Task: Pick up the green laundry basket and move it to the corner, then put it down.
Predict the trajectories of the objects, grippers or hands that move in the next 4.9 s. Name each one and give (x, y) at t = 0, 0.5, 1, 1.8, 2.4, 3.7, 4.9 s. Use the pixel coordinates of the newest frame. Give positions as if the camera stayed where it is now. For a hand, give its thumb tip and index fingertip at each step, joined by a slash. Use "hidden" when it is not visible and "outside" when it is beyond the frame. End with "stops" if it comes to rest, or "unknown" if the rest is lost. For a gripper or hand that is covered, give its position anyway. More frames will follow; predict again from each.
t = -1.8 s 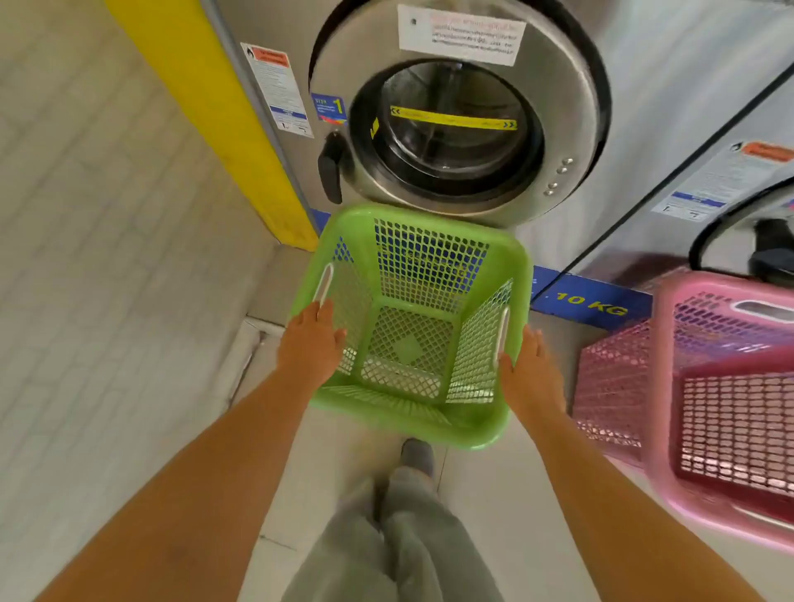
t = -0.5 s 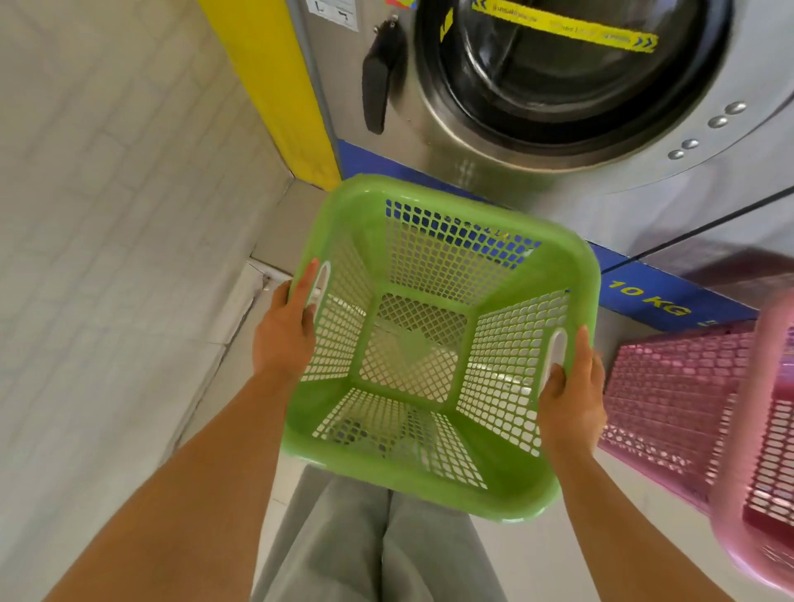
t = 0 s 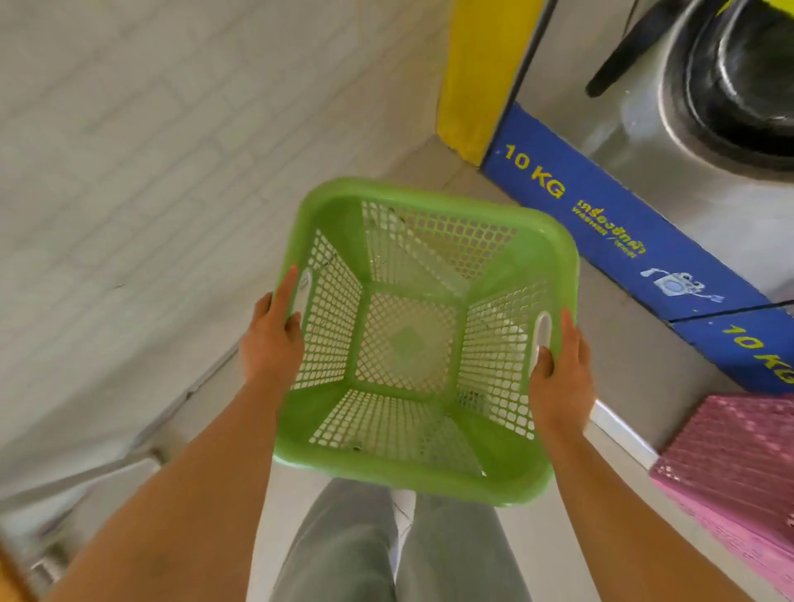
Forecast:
green laundry basket: (422, 341) (332, 375) (336, 384) (297, 355) stops
pink laundry basket: (734, 478) (734, 478) (734, 478) (734, 478) (734, 478) (791, 484) (615, 520)
left hand: (293, 317)/(292, 267) (197, 398)/(189, 352) (220, 428)/(210, 375) (356, 457)/(341, 415) outside/(733, 586) outside outside/(571, 537)
right hand: (547, 354)/(567, 309) (418, 348)/(428, 306) (414, 372)/(418, 329) (538, 518)/(558, 478) outside outside outside

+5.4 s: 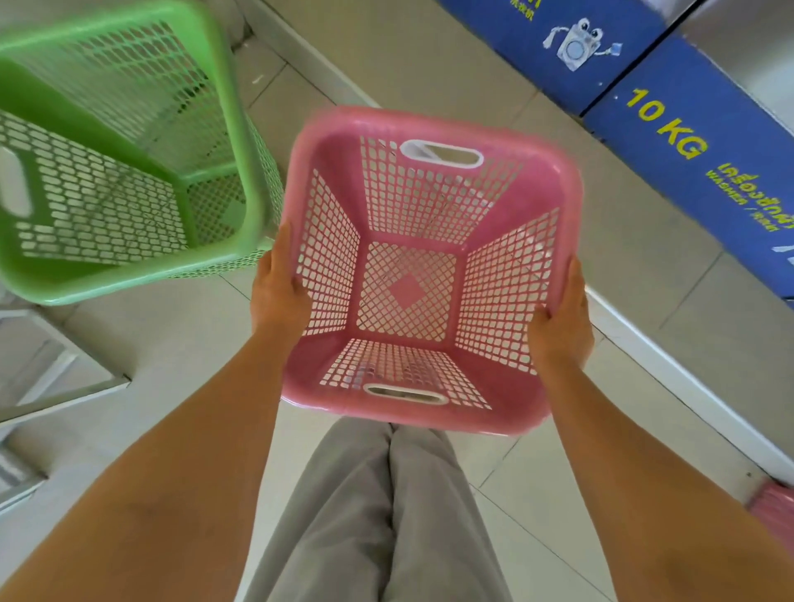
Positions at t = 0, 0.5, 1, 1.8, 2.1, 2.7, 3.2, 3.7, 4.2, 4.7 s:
green laundry basket: (130, 155) (130, 155) (130, 155) (130, 155) (199, 174) (149, 233) (74, 378) outside outside outside
left hand: (293, 281)/(283, 220) (317, 292)/(297, 235) (248, 282)/(214, 259) (2, 228)/outside (9, 203)/outside outside outside outside outside outside
right hand: (549, 304)/(585, 259) (526, 314)/(557, 274) (436, 280)/(458, 236) (203, 161)/(215, 110) (228, 150)/(221, 90) (193, 206)/(163, 133) (79, 350)/outside outside outside outside

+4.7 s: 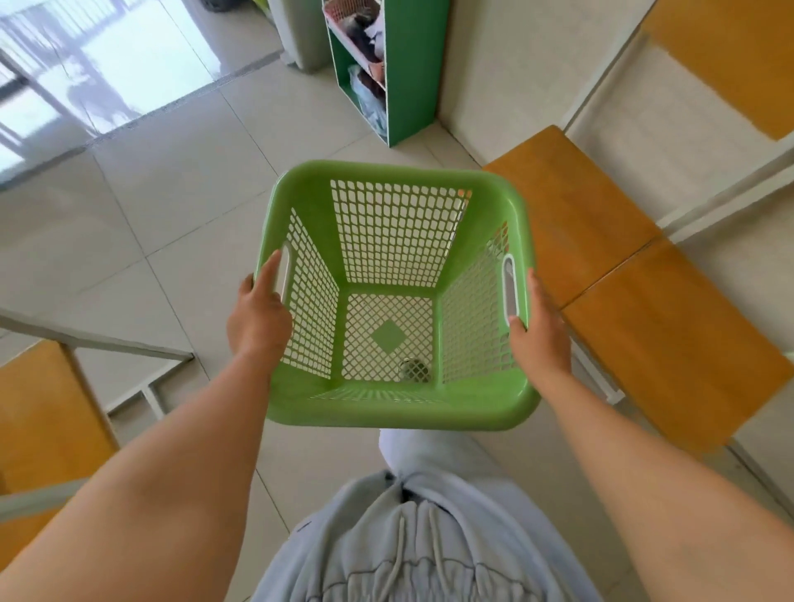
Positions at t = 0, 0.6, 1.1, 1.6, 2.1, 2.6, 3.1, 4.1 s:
green laundry basket: (397, 298) (348, 121) (393, 54) (433, 57) (452, 80) (453, 89) stops
left hand: (268, 294)/(273, 246) (245, 102)/(254, 64) (320, 13)/outside (375, 16)/(398, 1) (402, 46)/(425, 31) (405, 62)/(425, 43) (409, 51)/(419, 41) (473, 204)/(496, 209)
right hand: (515, 310)/(535, 264) (442, 141)/(468, 100) (459, 107)/(490, 76) (477, 113)/(508, 93) (479, 138)/(508, 124) (478, 142)/(505, 128) (460, 114)/(487, 111) (420, 311)/(442, 342)

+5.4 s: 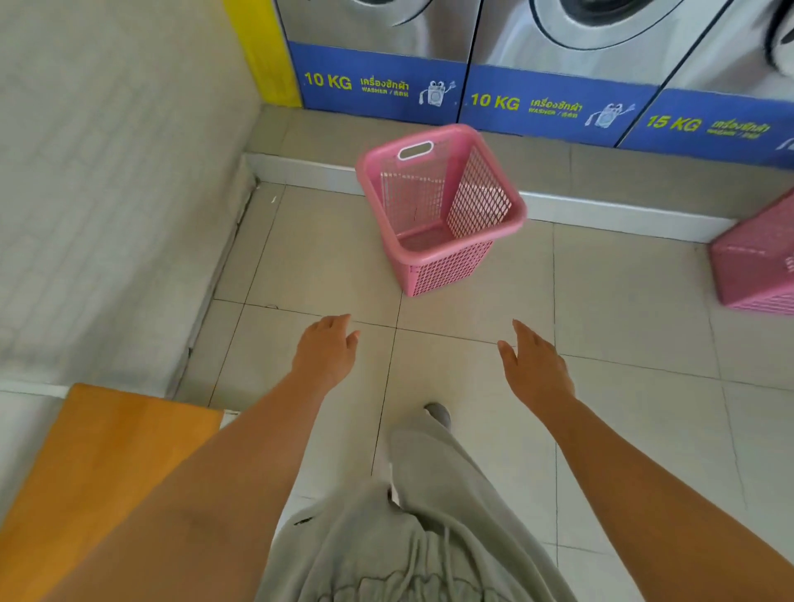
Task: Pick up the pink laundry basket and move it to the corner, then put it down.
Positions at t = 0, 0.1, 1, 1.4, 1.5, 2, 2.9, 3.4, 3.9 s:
pink laundry basket: (439, 209) (439, 209) (439, 209) (435, 210) (435, 213) (433, 209) (397, 225) (383, 359) outside
left hand: (356, 325)/(346, 308) (372, 289)/(362, 274) (398, 173)/(383, 164) (396, 206)/(379, 193) (392, 211)/(377, 195) (380, 210)/(369, 191) (370, 283)/(330, 266) (411, 504)/(355, 505) outside
right hand: (505, 335)/(519, 316) (512, 291)/(525, 275) (500, 165)/(509, 151) (489, 178)/(494, 156) (490, 179)/(492, 155) (492, 172)/(487, 145) (437, 129)/(405, 98) (390, 251)/(341, 232) (329, 504)/(255, 546)

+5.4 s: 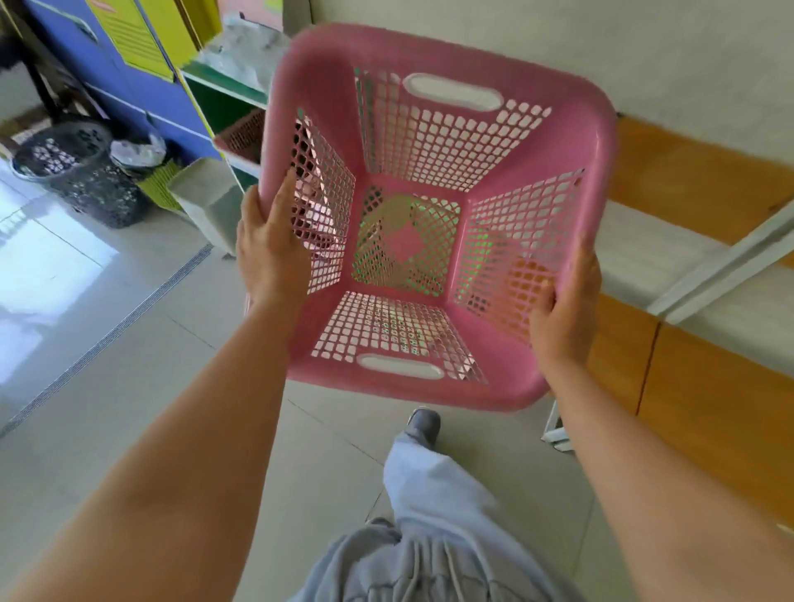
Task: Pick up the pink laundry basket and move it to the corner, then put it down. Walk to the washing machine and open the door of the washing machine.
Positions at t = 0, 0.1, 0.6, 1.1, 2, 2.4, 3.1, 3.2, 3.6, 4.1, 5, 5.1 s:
pink laundry basket: (428, 223) (433, 203) (431, 192) (423, 211) (426, 231) (426, 231) (426, 231) (426, 231) hidden hidden hidden hidden
left hand: (283, 234)/(293, 173) (301, 208)/(313, 152) (340, 172)/(359, 140) (360, 188)/(376, 173) (379, 240)/(386, 224) (413, 231)/(421, 219) (612, 364)/(626, 359) (646, 393)/(661, 388) outside outside outside outside
right hand: (551, 281)/(591, 230) (541, 264)/(579, 213) (506, 240)/(529, 203) (479, 253)/(503, 227) (450, 285)/(470, 274) (488, 301)/(512, 299) (677, 555)/(712, 584) outside outside outside unknown

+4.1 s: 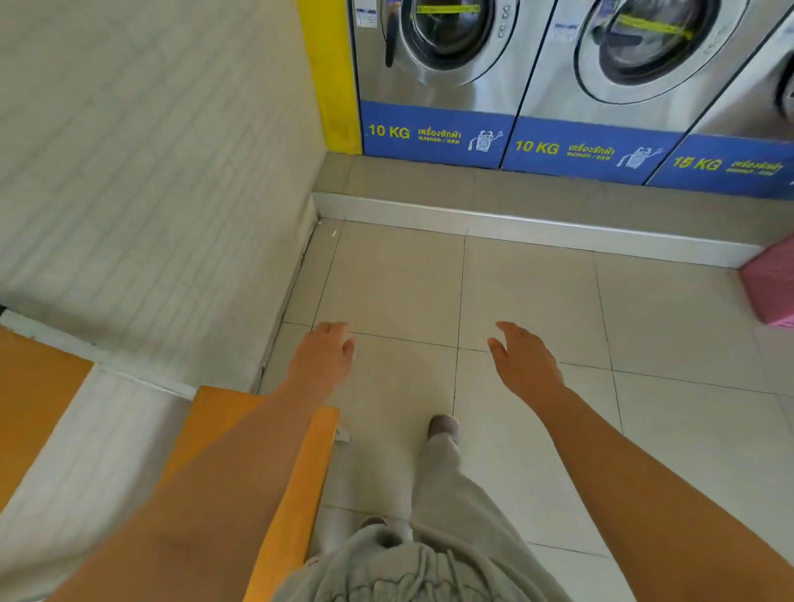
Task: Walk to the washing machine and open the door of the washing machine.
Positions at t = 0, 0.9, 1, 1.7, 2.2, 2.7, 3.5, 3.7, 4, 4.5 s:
round steel washing machine door: (449, 27) (449, 27) (449, 27) (449, 27) (456, 19) (456, 23) (477, 63) (490, 67) (514, 71) (525, 66)
left hand: (348, 337)/(344, 326) (383, 106)/(375, 106) (379, 86)/(372, 87) outside outside outside (430, 3)/outside (455, 3)/outside (482, 12)/outside (501, 7)/outside
right hand: (494, 336)/(501, 321) (474, 90)/(480, 87) (467, 74)/(472, 71) outside outside outside outside outside outside outside

